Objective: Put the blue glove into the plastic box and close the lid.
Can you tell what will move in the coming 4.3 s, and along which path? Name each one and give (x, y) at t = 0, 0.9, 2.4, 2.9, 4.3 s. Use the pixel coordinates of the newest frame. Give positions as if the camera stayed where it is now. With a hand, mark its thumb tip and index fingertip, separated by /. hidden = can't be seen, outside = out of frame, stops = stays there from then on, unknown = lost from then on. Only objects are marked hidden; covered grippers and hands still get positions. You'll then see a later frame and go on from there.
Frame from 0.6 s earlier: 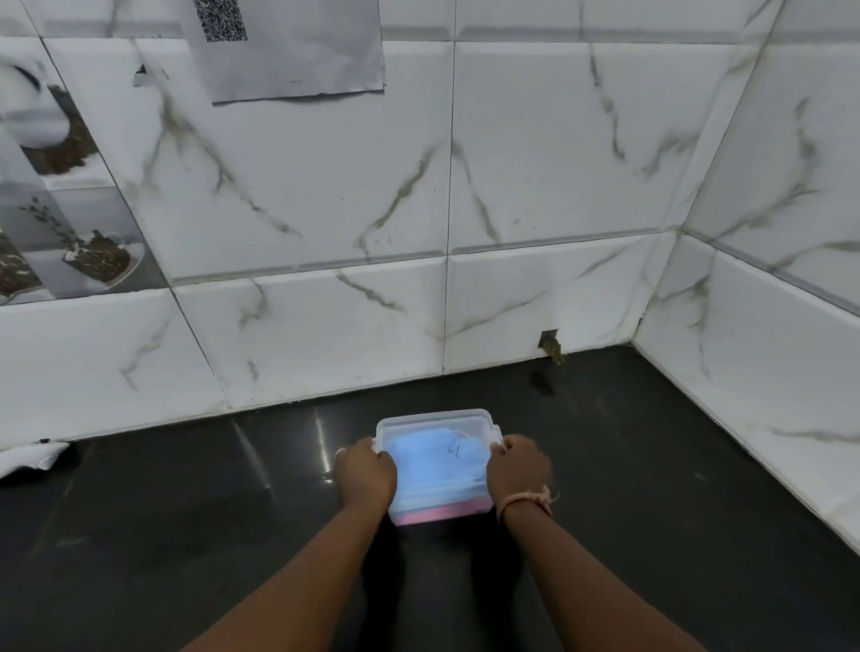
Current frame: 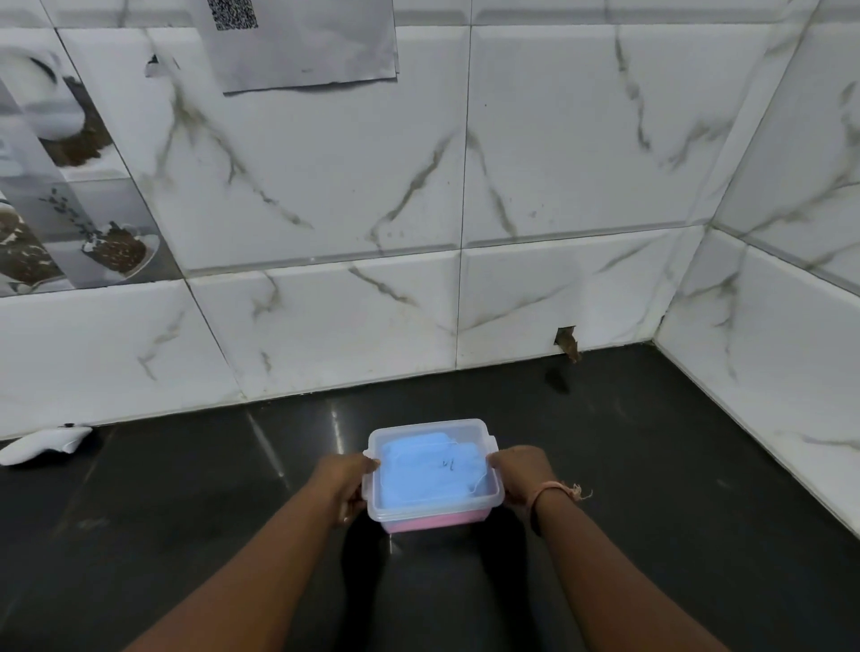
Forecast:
clear plastic box with lid and red latches: (433, 475) (405, 496) (395, 494) (394, 494) (451, 378)
left hand: (375, 467)/(376, 476) (358, 447)/(362, 482) (335, 479)/(327, 485) (335, 481)/(346, 487) (410, 386)/(413, 388)
right hand: (494, 461)/(490, 470) (437, 443)/(437, 467) (449, 461)/(457, 449) (446, 459)/(452, 451) (499, 371)/(493, 369)

